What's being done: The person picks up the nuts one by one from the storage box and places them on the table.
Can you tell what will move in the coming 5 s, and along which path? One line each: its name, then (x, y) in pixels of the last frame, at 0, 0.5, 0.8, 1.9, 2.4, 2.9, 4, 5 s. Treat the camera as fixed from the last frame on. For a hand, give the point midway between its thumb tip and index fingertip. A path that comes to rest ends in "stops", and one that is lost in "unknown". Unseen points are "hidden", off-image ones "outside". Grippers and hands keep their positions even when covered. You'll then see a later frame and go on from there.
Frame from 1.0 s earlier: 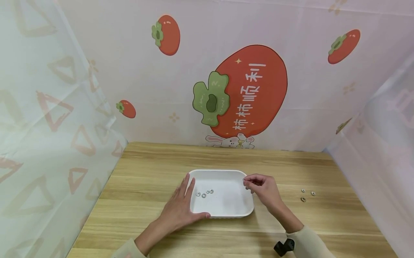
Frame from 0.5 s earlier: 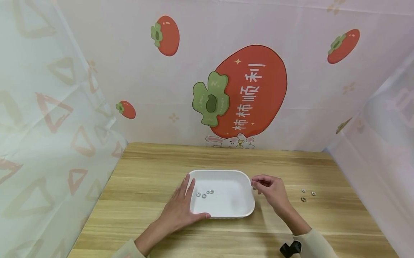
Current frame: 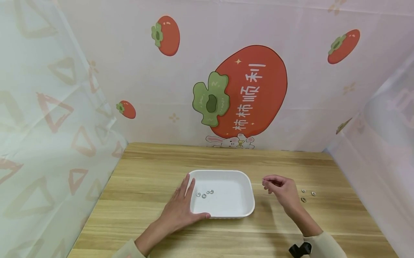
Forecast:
small silver nut: (263, 179) (273, 180) (279, 180) (294, 183) (297, 185) (297, 188) hidden hidden
right hand: (260, 183) (271, 183) (276, 182) (292, 184) (296, 187) (297, 189) stops

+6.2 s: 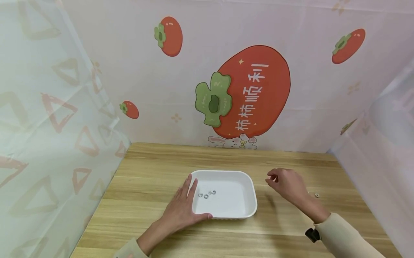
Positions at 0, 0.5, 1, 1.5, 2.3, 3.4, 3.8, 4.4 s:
right hand: (266, 180) (251, 179) (234, 183) (224, 186) (215, 193) (213, 195) stops

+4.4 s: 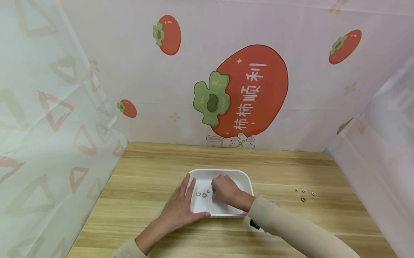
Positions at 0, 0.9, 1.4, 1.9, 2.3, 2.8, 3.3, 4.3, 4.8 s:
silver hex nut: (213, 191) (215, 187) (219, 185) (221, 183) (226, 182) (236, 181) (251, 182) (274, 182) (289, 182)
right hand: (212, 196) (213, 190) (216, 189) (219, 187) (223, 186) (234, 186) (250, 185) (273, 184) (287, 185)

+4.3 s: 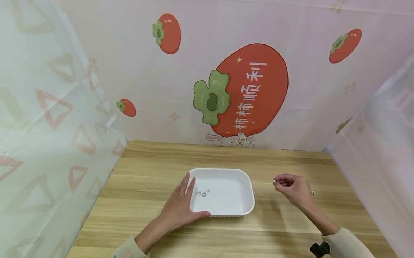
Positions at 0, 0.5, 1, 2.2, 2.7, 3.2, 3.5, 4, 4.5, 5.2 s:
silver hex nut: (274, 181) (289, 181) (303, 184) (319, 202) stops
right hand: (273, 184) (287, 184) (302, 187) (319, 203) (319, 204) (319, 203) (318, 204) (320, 200) (311, 189) (289, 180)

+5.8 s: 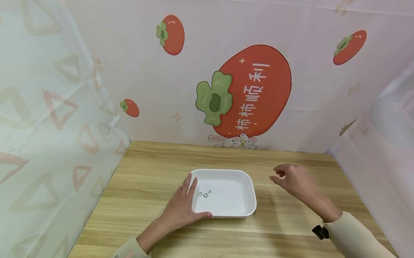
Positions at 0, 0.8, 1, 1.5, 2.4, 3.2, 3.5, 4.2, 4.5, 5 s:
right hand: (271, 176) (245, 177) (238, 179) (226, 183) (212, 191) (208, 193) (207, 194) (210, 195) (210, 193) (211, 190)

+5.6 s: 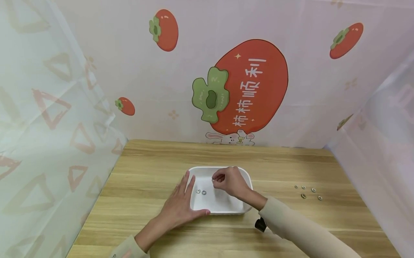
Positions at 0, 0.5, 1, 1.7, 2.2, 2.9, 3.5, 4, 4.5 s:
small silver nut: (213, 181) (219, 178) (228, 175) (245, 172) (258, 171) (274, 175) (285, 178) (293, 180) (295, 185)
right hand: (210, 183) (215, 180) (225, 177) (243, 175) (255, 174) (272, 177) (283, 180) (291, 182) (294, 188)

